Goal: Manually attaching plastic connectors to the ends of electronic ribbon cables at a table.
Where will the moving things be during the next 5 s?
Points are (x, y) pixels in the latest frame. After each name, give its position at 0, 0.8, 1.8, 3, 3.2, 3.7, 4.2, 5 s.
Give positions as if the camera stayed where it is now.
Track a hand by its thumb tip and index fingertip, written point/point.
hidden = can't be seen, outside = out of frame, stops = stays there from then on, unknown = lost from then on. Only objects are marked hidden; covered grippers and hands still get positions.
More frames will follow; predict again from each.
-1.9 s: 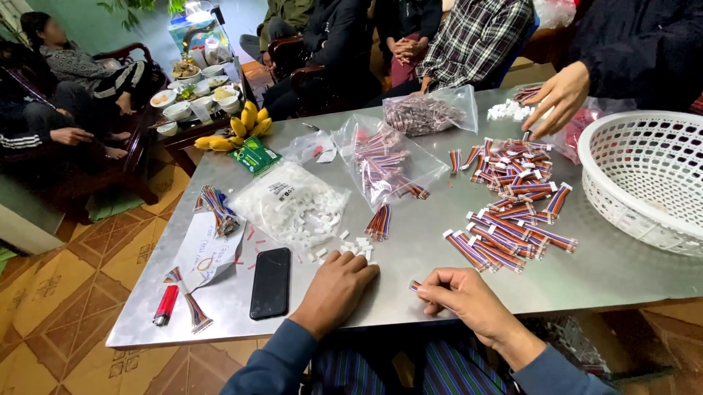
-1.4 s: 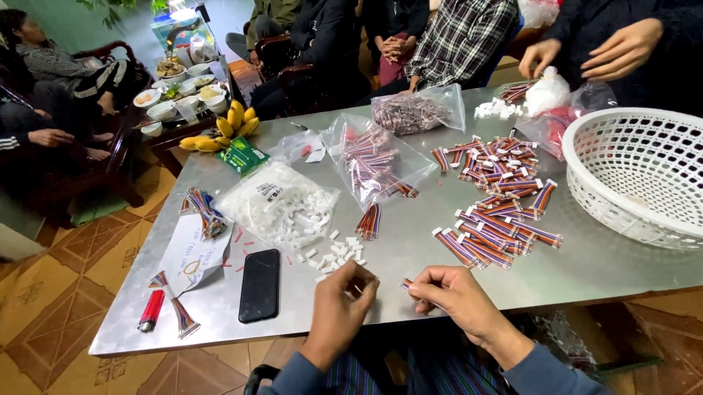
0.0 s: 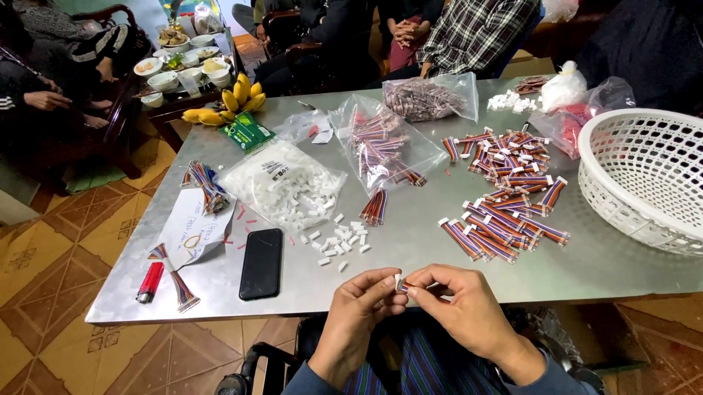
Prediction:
multicolored ribbon cable: (409, 287) (411, 287) (409, 288) (411, 292) (413, 289) (414, 288) (416, 289) (425, 291)

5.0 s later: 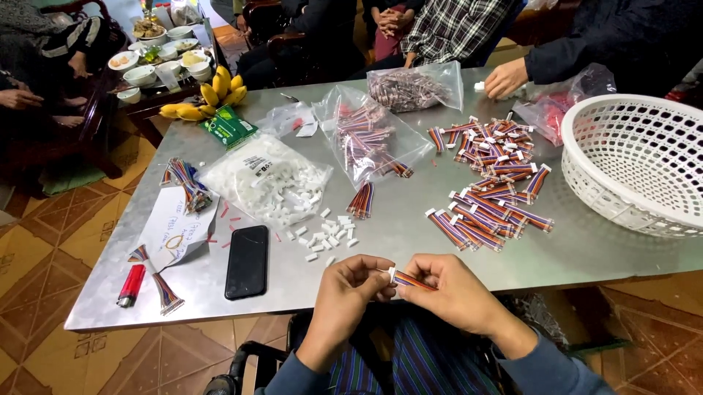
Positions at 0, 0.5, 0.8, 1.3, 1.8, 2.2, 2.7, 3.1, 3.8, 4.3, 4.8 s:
multicolored ribbon cable: (412, 282) (407, 278) (401, 278) (399, 277) (394, 276) (392, 279) (393, 271) (391, 269) (390, 270) (389, 267) (450, 230)
small white plastic connector: (391, 274) (392, 274) (391, 275) (389, 275) (388, 274) (386, 269) (384, 264) (382, 262) (382, 264) (413, 236) (438, 214)
left hand: (388, 274)/(394, 269) (391, 274)/(394, 270) (390, 273)/(392, 271) (389, 272)/(392, 268) (384, 265)/(391, 278) (388, 269)/(389, 283) (380, 258)/(379, 280) (379, 256)/(382, 279) (377, 257)/(378, 277) (380, 260)/(380, 277) (370, 210)/(368, 189)
right hand: (398, 289)/(404, 293) (396, 284)/(404, 293) (394, 281)/(400, 287) (395, 280)/(398, 285) (392, 277)/(392, 286) (392, 275)/(391, 286) (383, 278)/(387, 286) (385, 276)/(388, 282) (388, 277)/(386, 283) (384, 270)/(390, 285) (440, 239)/(444, 221)

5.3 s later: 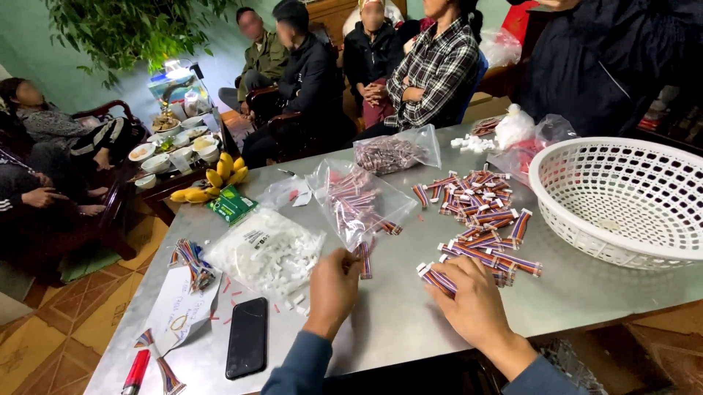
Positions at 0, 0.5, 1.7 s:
multicolored ribbon cable: hidden (398, 328) (394, 355)
left hand: (355, 266)/(352, 274) (395, 337)/(396, 337) (387, 344)/(381, 336)
right hand: (429, 287)/(432, 267) (394, 314)/(400, 321) (381, 345)/(393, 355)

